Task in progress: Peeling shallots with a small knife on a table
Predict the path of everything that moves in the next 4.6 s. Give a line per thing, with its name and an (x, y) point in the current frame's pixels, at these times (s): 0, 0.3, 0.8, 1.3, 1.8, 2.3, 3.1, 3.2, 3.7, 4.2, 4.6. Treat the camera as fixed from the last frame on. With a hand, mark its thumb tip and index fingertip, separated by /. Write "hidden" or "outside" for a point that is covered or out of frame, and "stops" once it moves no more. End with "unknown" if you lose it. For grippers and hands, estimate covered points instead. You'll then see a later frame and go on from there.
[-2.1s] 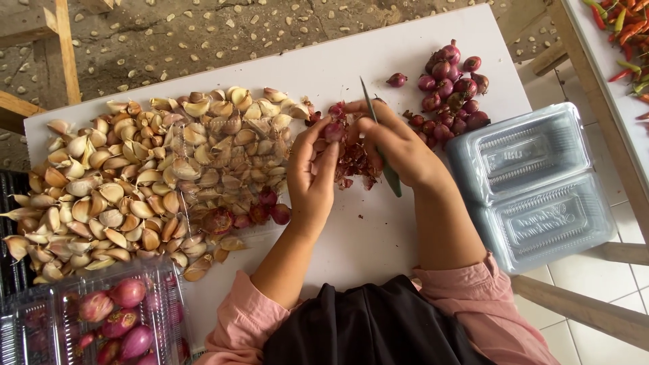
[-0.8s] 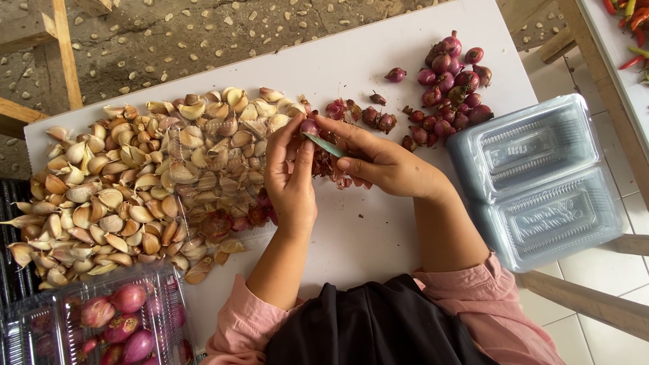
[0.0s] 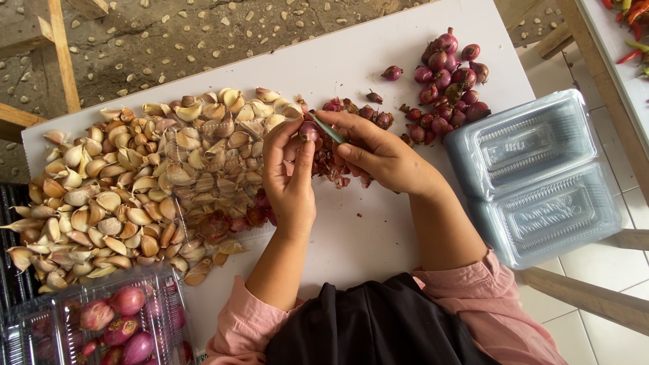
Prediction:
small green-handled knife: (350, 148) (347, 159) (349, 160) (357, 170) (364, 158) (363, 154) (354, 162) (354, 161) (358, 159) (372, 154) (369, 157)
purple shallot: (308, 132) (293, 128) (297, 129) (297, 131) (299, 131) (292, 135) (306, 132) (307, 132) (310, 134) (313, 131) (311, 128)
left hand: (307, 141)/(298, 118) (286, 141)/(274, 114) (294, 139)/(287, 118) (290, 141)/(282, 119) (297, 140)/(293, 115) (279, 142)/(291, 114) (296, 146)/(307, 116) (302, 144)/(306, 115) (307, 144)/(310, 111) (312, 144)/(307, 113) (300, 143)/(298, 112)
right hand: (340, 146)/(319, 112) (340, 160)/(320, 118) (333, 156)/(311, 118) (344, 154)/(317, 123) (350, 142)/(329, 110) (347, 148)/(330, 124) (340, 161)/(313, 122) (342, 158)/(314, 125) (344, 155)/(320, 125) (359, 136)/(337, 104) (355, 144)/(333, 112)

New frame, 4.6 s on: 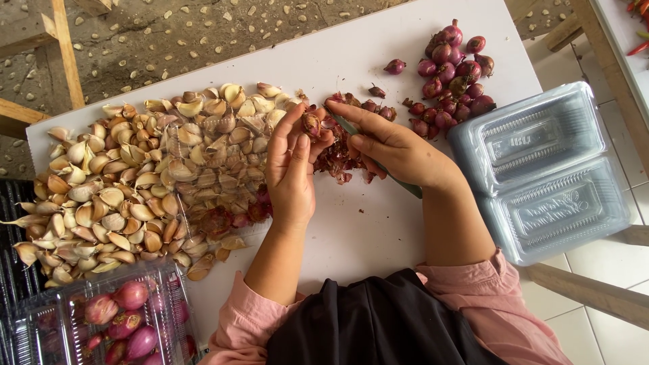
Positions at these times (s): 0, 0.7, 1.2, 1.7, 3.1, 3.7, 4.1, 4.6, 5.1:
small green-handled knife: (371, 152) (377, 140) (311, 165) (251, 188) (387, 132) (379, 127) (389, 125) (362, 172) (359, 170)
purple shallot: (312, 124) (336, 134) (294, 164) (242, 206) stops
reddish-purple shallot: (387, 114) (387, 114) (387, 114) (387, 114) (348, 127) (332, 130) (329, 133) (308, 132) (302, 133)
left hand: (301, 138)/(299, 107) (337, 142)/(329, 117) (351, 149)/(351, 127) (354, 152)/(352, 130) (350, 148)/(335, 117) (331, 142)/(323, 123) (327, 141)/(321, 118) (303, 135)/(298, 123) (298, 136)/(294, 122)
right hand: (357, 139)/(334, 107) (339, 144)/(337, 121) (297, 186)/(302, 157) (246, 204)/(252, 178) (359, 127)/(351, 95) (338, 144)/(350, 79) (350, 126)/(359, 83) (348, 157)/(319, 113) (347, 154)/(316, 119)

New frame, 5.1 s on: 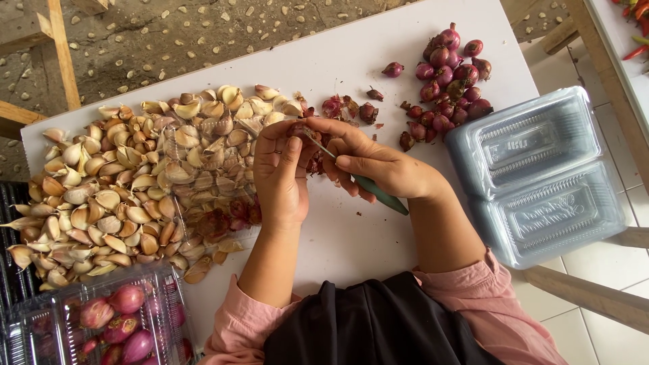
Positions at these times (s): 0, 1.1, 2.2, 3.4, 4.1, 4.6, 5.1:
small green-handled knife: (355, 173) (355, 166) (357, 166) (354, 167) (355, 162) (350, 169) (364, 155)
left hand: (294, 139)/(290, 125) (303, 140)/(291, 120) (303, 138)/(298, 110) (310, 142)/(300, 127) (307, 144)/(288, 132) (302, 145)/(287, 132) (305, 147)/(294, 132)
right hand: (343, 158)/(312, 122) (345, 155)/(315, 118) (343, 159)/(313, 121) (338, 154)/(311, 122) (342, 145)/(318, 107) (340, 158)/(312, 126) (354, 134)/(334, 99)

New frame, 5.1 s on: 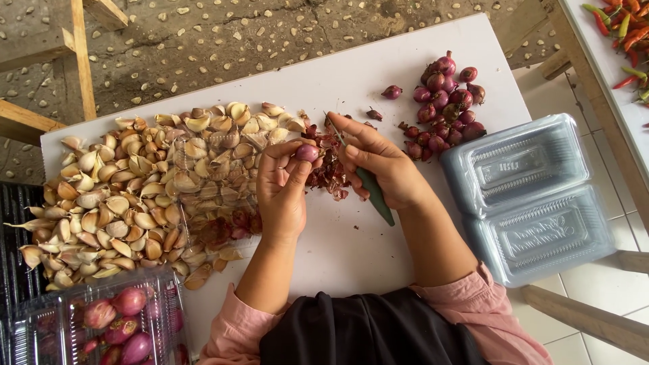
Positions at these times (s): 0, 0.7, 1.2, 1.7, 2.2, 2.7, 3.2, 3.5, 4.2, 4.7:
small green-handled knife: (361, 170) (356, 174) (352, 176) (347, 183) (353, 184) (356, 177) (343, 185) stops
reddish-purple shallot: (306, 153) (303, 151) (289, 142) (303, 144) (308, 148) (304, 146) stops
left hand: (306, 161)/(297, 147) (307, 158)/(295, 146) (281, 152)/(281, 128) (306, 156)/(298, 139) (306, 156)/(303, 139) (299, 154)/(297, 134) (295, 155)/(289, 135) (297, 156)/(287, 141) stops
right hand: (352, 151)/(335, 118) (346, 156)/(329, 121) (343, 161)/(331, 140) (337, 174)/(316, 133) (341, 168)/(317, 138) (347, 160)/(326, 126) (334, 175)/(313, 136) stops

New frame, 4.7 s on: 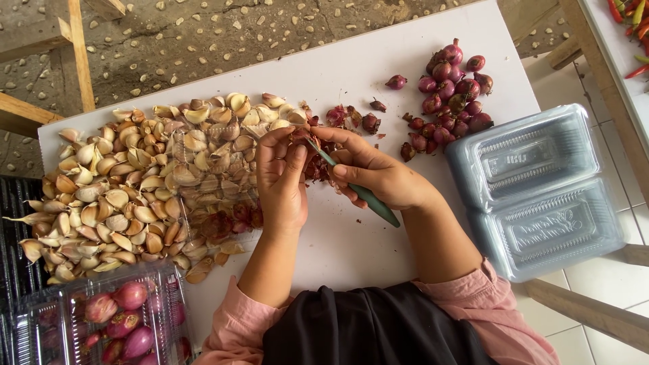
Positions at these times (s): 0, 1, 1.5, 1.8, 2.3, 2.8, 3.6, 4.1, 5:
left hand: (299, 148)/(287, 133) (287, 147)/(298, 124) (299, 147)/(293, 124) (303, 146)/(295, 123) (300, 147)/(296, 126) (301, 150)/(299, 123) (313, 155)/(296, 140) (288, 153)/(293, 125) (313, 150)/(299, 130)

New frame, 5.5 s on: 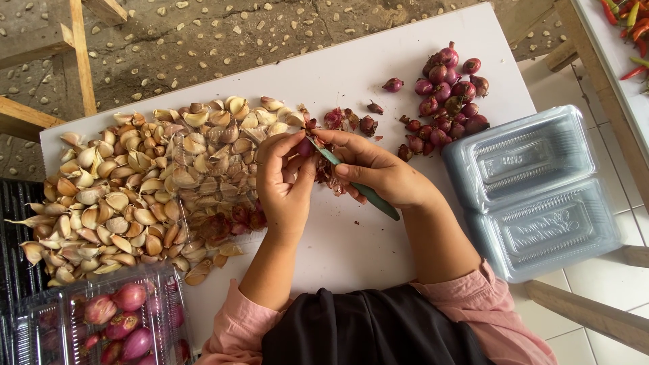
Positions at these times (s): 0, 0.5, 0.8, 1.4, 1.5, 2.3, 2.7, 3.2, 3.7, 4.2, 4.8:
small green-handled knife: (350, 175) (355, 171) (356, 172) (349, 167) (349, 167) (351, 170) (252, 197) (402, 108) (379, 108) (370, 174) (337, 171)
reddish-purple shallot: (303, 146) (296, 145) (281, 146) (280, 146) (280, 146) (308, 165) (232, 219) (256, 210) (256, 210) (256, 210) hidden
dark red shallot: (368, 126) (368, 126) (368, 126) (368, 126) (368, 126) (368, 126) (368, 126) (368, 126) (361, 118) (320, 149) (305, 149)
left hand: (314, 154)/(299, 133) (308, 151)/(284, 134) (294, 151)/(269, 141) (294, 150)/(270, 141) (293, 150)/(269, 141) (305, 186)/(298, 162) (109, 205)/(95, 205) (337, 172)/(336, 155) (324, 158)/(325, 145) (321, 159)/(307, 143) (306, 154)/(294, 140)
right hand: (339, 167)/(317, 131) (346, 155)/(330, 110) (343, 157)/(328, 117) (338, 165)/(329, 143) (338, 163)/(330, 146) (326, 153)/(318, 148) (232, 209)/(236, 199) (387, 129)/(408, 82) (359, 129)/(381, 77) (347, 147)/(334, 104) (340, 172)/(314, 137)

